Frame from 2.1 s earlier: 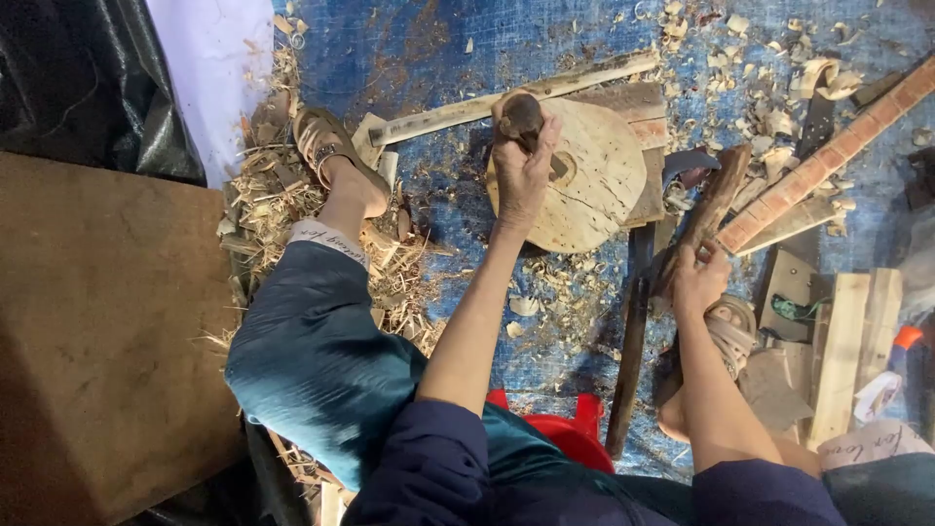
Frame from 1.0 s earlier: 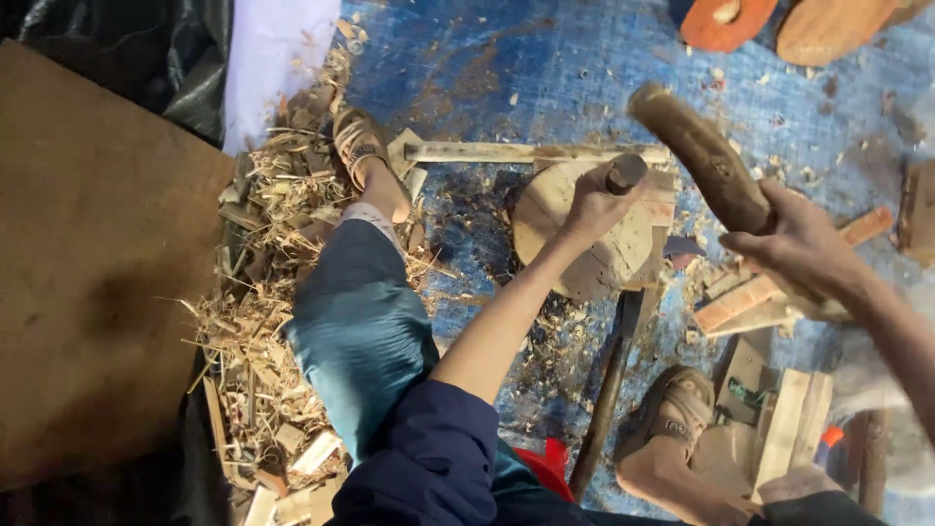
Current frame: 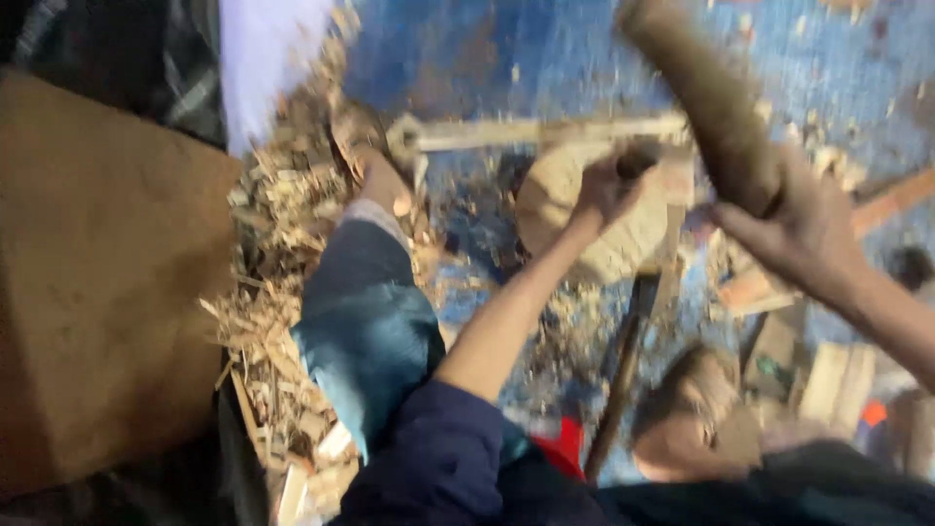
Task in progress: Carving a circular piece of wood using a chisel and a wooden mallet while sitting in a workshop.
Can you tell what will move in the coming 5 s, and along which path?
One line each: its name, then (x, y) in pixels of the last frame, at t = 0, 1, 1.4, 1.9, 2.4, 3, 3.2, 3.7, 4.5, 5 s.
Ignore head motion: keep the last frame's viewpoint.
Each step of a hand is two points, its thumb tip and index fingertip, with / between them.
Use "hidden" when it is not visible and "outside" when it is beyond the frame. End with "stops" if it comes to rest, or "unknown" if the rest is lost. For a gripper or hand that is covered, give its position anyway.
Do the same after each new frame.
wood-handled chisel: (625, 169) (614, 166) (605, 169) (614, 165) (619, 167) (616, 164) (605, 163) (556, 166) (651, 256) (648, 228)
wooden club mallet: (735, 146) (698, 187) (694, 180) (742, 131) (712, 178) (719, 153) (715, 155) (706, 164) (784, 187) (699, 328)
left hand: (641, 170)/(639, 171) (632, 168)/(616, 173) (629, 171)/(617, 177) (636, 173)/(620, 181) (645, 173)/(631, 177) (635, 172)/(621, 176) (631, 162)/(619, 173) (567, 138)/(563, 152) (695, 269)/(684, 265) (672, 245)/(670, 233)
right hand: (710, 209)/(752, 174) (685, 239)/(696, 205) (698, 234)/(711, 202) (721, 200)/(752, 157) (702, 234)/(707, 199) (698, 214)/(707, 187) (695, 212)/(713, 188) (684, 213)/(696, 190) (745, 248)/(769, 206) (633, 339)/(672, 331)

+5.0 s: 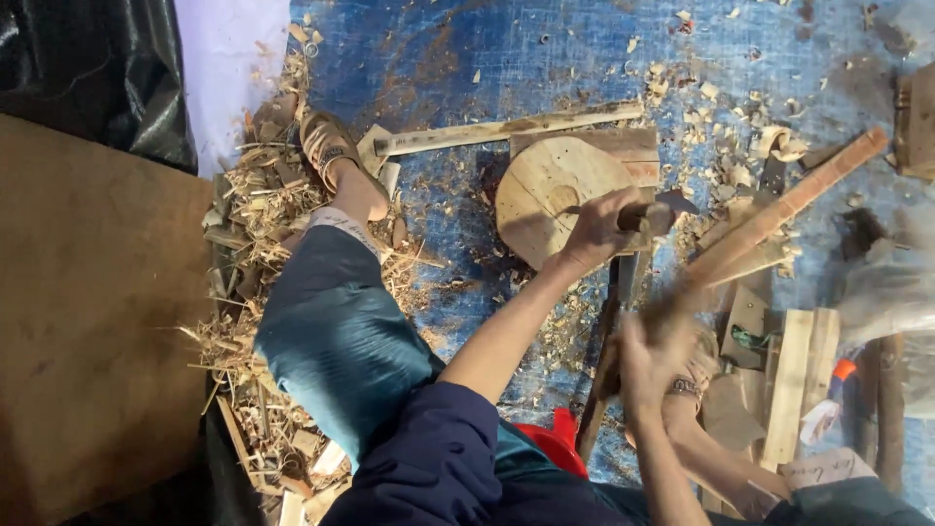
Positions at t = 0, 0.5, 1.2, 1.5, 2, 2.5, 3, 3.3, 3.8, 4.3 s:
wood-handled chisel: (617, 216) (620, 224) (622, 235) (621, 255) (580, 186) (525, 158) (523, 152) (534, 153) (551, 162) (546, 157)
wooden club mallet: (672, 304) (756, 327) (670, 294) (723, 297) (709, 300) (677, 292) (659, 289) (645, 288) (607, 161) (588, 123)
left hand: (640, 230)/(638, 219) (649, 230)/(646, 232) (640, 243)/(646, 238) (643, 254)/(645, 259) (599, 191)/(608, 187) (552, 129)/(544, 149) (544, 123)/(540, 138) (560, 130)/(556, 143) (569, 161)/(560, 170) (566, 150)/(563, 160)
right hand: (613, 321)/(648, 309) (662, 316)/(690, 323) (612, 320)/(631, 324) (654, 304)/(678, 313) (652, 309)/(665, 314) (629, 308)/(640, 317) (616, 306)/(626, 315) (608, 301)/(617, 309) (617, 206)/(636, 178) (592, 175)/(616, 138)

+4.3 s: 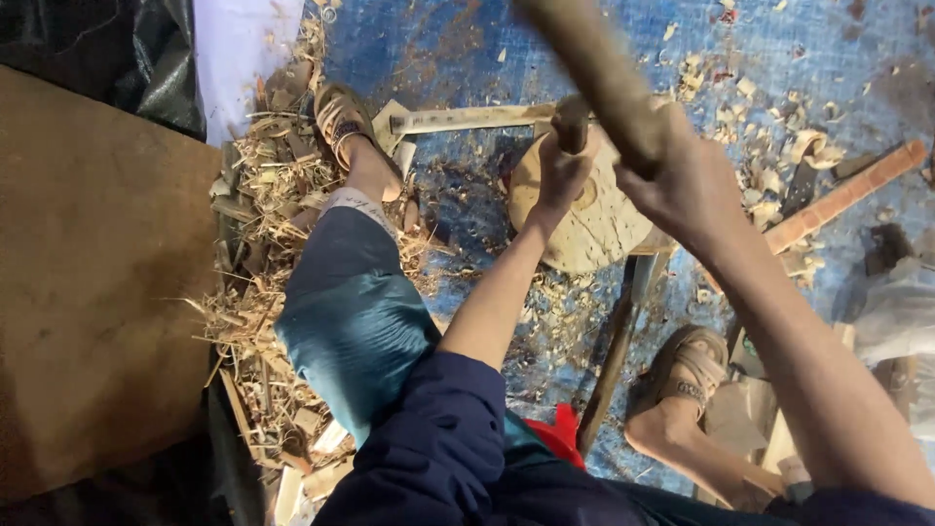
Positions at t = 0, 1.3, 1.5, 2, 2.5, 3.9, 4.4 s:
wood-handled chisel: (571, 145) (557, 150) (552, 150) (543, 166) (562, 167) (604, 202) (599, 165)
wooden club mallet: (625, 114) (636, 126) (678, 228) (647, 259) (659, 253) (641, 266) (685, 252)
left hand: (594, 139)/(589, 149) (576, 132)/(572, 136) (572, 128)/(569, 142) (560, 148)/(557, 155) (599, 146)/(585, 155) (647, 194)/(638, 203) (631, 156)/(619, 162)
right hand: (625, 170)/(655, 133) (603, 192)/(638, 165) (634, 256)/(650, 250) (612, 265)/(621, 261) (619, 260)/(638, 258) (609, 280)/(622, 274) (652, 284)/(669, 273)

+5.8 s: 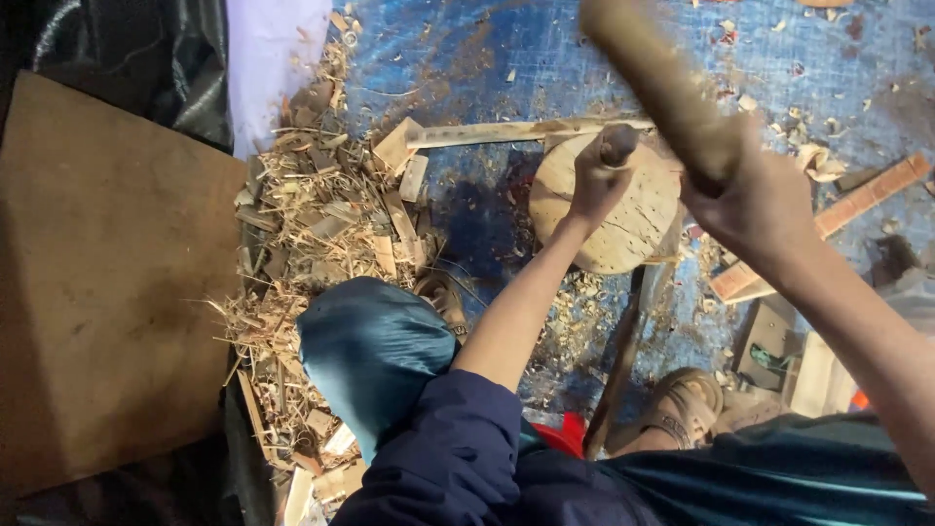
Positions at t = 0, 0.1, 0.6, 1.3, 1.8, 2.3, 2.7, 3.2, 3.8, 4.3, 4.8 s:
wood-handled chisel: (609, 161) (612, 160) (611, 160) (551, 174) (556, 169) (590, 166) (635, 198) (658, 232) (655, 226) (665, 203) (657, 198)
wooden club mallet: (698, 134) (672, 149) (715, 128) (663, 249) (654, 252) (648, 243) (649, 245) (655, 205) (658, 253) (714, 277) (727, 283)
left hand: (629, 164)/(633, 146) (641, 153)/(629, 160) (635, 163)/(627, 168) (556, 140)/(553, 149) (552, 125)/(560, 159) (623, 149)/(613, 160) (667, 189)/(658, 197) (684, 254)/(694, 239) (677, 247)/(682, 231) (689, 215)/(693, 197) (685, 197)/(686, 186)
right hand: (688, 180)/(730, 140) (692, 195)/(705, 165) (698, 183)/(737, 154) (639, 266)/(655, 259) (632, 262)/(650, 259) (624, 257)/(646, 253) (625, 256)/(646, 252) (629, 249)/(649, 250) (641, 251)/(658, 256) (662, 296)/(700, 285) (676, 281)/(708, 281)

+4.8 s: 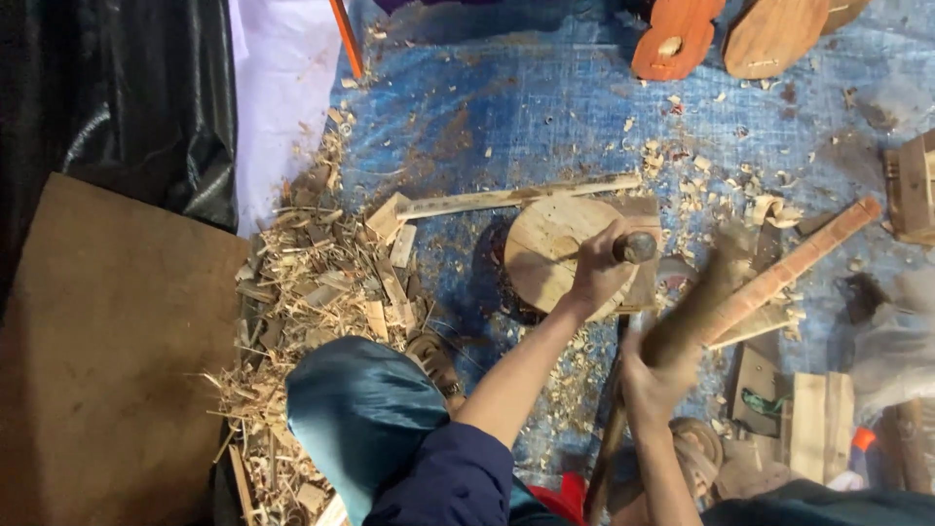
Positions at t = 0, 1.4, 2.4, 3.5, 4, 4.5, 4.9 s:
wood-handled chisel: (615, 250) (604, 252) (617, 258) (578, 235) (490, 215) (503, 277) (516, 297)
wooden club mallet: (682, 324) (646, 306) (727, 328) (697, 326) (632, 328) (651, 315) (653, 296)
wooden plank support base: (644, 216) (644, 216) (644, 216) (644, 216) (644, 216) (644, 216) (634, 244)
left hand: (640, 248)/(638, 238) (623, 259)/(624, 252) (633, 261)/(630, 256) (607, 234)/(600, 228) (491, 182)/(479, 194) (495, 251)/(489, 256) (516, 262)/(503, 269)
right hand: (636, 325)/(667, 324) (615, 332)/(645, 324) (630, 343)/(659, 335) (652, 335)/(668, 338) (599, 345)/(616, 340) (618, 323)/(638, 315) (619, 311)/(639, 300)

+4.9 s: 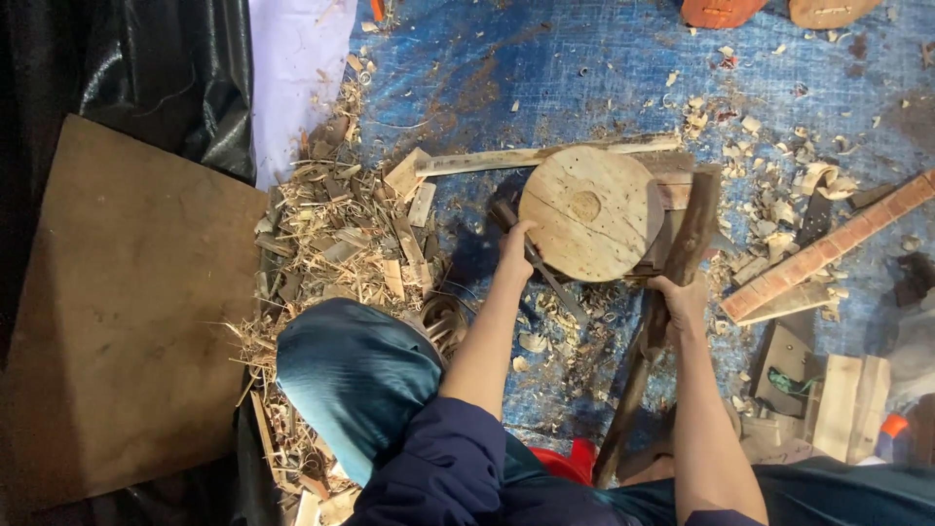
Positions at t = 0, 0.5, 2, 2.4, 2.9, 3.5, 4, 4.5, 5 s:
wood-handled chisel: (536, 260) (523, 264) (560, 176) (569, 178) (569, 179) (575, 187) (548, 188) (519, 213) (533, 184)
wooden club mallet: (682, 263) (656, 319) (659, 166) (648, 146) (617, 156) (612, 169) (658, 241) (647, 292) (644, 291)
round wooden disc: (589, 212) (588, 232) stops
wooden plank support base: (673, 202) (675, 244) (642, 275) stops
left hand: (538, 223)/(524, 231) (536, 231)/(524, 234) (581, 150)/(578, 161) (587, 167)/(582, 176) (588, 180)/(579, 183) (590, 185)/(591, 180) (557, 169)/(557, 179) (504, 181)/(509, 194) (528, 141)/(529, 160)
right hand: (645, 277)/(667, 267) (619, 320)/(644, 316) (630, 210)/(661, 169) (634, 187)/(663, 145) (625, 199)/(639, 160) (622, 217)/(629, 169) (620, 259)/(655, 233) (615, 296)/(642, 286) (615, 295)/(646, 283)

